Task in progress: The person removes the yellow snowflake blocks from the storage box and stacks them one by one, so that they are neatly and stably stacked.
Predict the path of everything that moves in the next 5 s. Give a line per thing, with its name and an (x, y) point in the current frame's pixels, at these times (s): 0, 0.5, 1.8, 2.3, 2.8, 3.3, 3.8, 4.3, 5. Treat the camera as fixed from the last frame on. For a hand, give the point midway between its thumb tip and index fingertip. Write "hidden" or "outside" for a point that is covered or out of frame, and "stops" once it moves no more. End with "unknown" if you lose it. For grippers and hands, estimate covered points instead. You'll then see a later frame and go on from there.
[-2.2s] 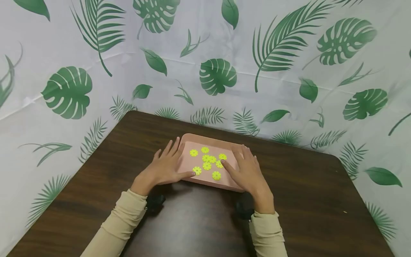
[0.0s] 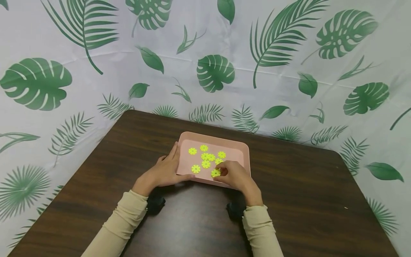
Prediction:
yellow snowflake block: (216, 173) (240, 163) (269, 175) stops
right hand: (216, 175) (241, 165) (271, 175) (271, 177) (272, 177) (270, 168) (243, 153) (217, 151) (207, 157)

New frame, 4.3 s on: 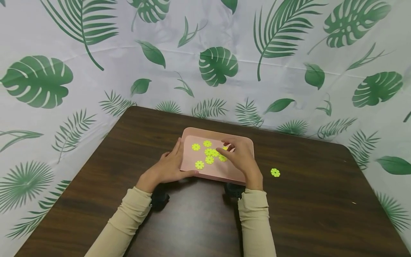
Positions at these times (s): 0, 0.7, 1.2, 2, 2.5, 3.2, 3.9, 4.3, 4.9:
yellow snowflake block: (208, 152) (208, 152) (207, 153) (208, 152) (213, 147) (235, 146) (277, 153) (280, 161) (277, 168)
right hand: (220, 146) (210, 153) (208, 153) (208, 153) (214, 149) (235, 147) (276, 154) (280, 162) (278, 169)

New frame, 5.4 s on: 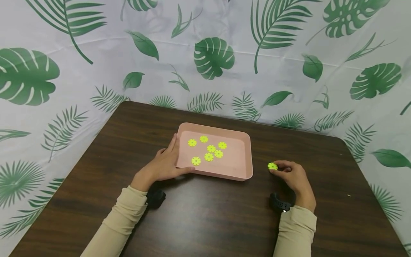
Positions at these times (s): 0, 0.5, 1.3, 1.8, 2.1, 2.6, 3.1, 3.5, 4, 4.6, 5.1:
right hand: (274, 166) (274, 167) (278, 151) (260, 141) (242, 140) (219, 148) (209, 159) (211, 158) (209, 158) (209, 160) (212, 158)

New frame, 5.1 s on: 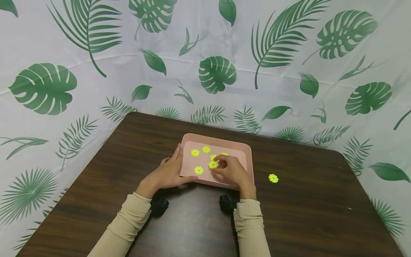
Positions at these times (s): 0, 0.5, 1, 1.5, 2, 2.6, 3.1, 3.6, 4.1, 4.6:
yellow snowflake block: (213, 164) (225, 160) (242, 159) (265, 164) (278, 174) (274, 175) stops
right hand: (214, 167) (226, 162) (244, 161) (266, 165) (280, 175) (276, 177) (276, 178) (277, 176) (277, 161) (245, 152)

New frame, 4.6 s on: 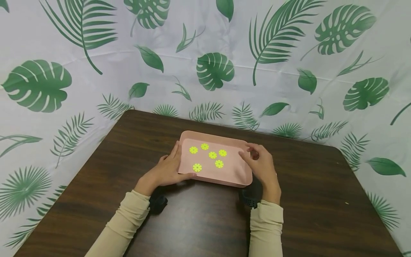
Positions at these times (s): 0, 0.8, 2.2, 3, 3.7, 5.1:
yellow snowflake block: (219, 164) (219, 163) (219, 163) (236, 156) (273, 159) (273, 171)
right hand: (243, 149) (219, 165) (220, 164) (237, 157) (274, 160) (275, 172)

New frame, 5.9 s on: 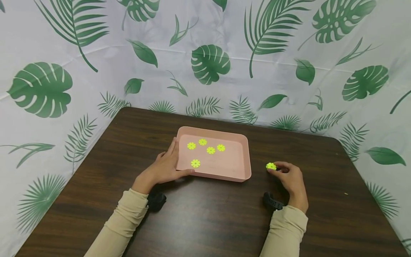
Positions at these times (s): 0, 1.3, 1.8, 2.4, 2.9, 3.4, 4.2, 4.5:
yellow snowflake block: (195, 163) (195, 163) (195, 163) (196, 162) (196, 162) (208, 154) (237, 150) (254, 150)
right hand: (273, 166) (204, 153) (195, 165) (198, 164) (198, 165) (209, 156) (239, 152) (256, 153)

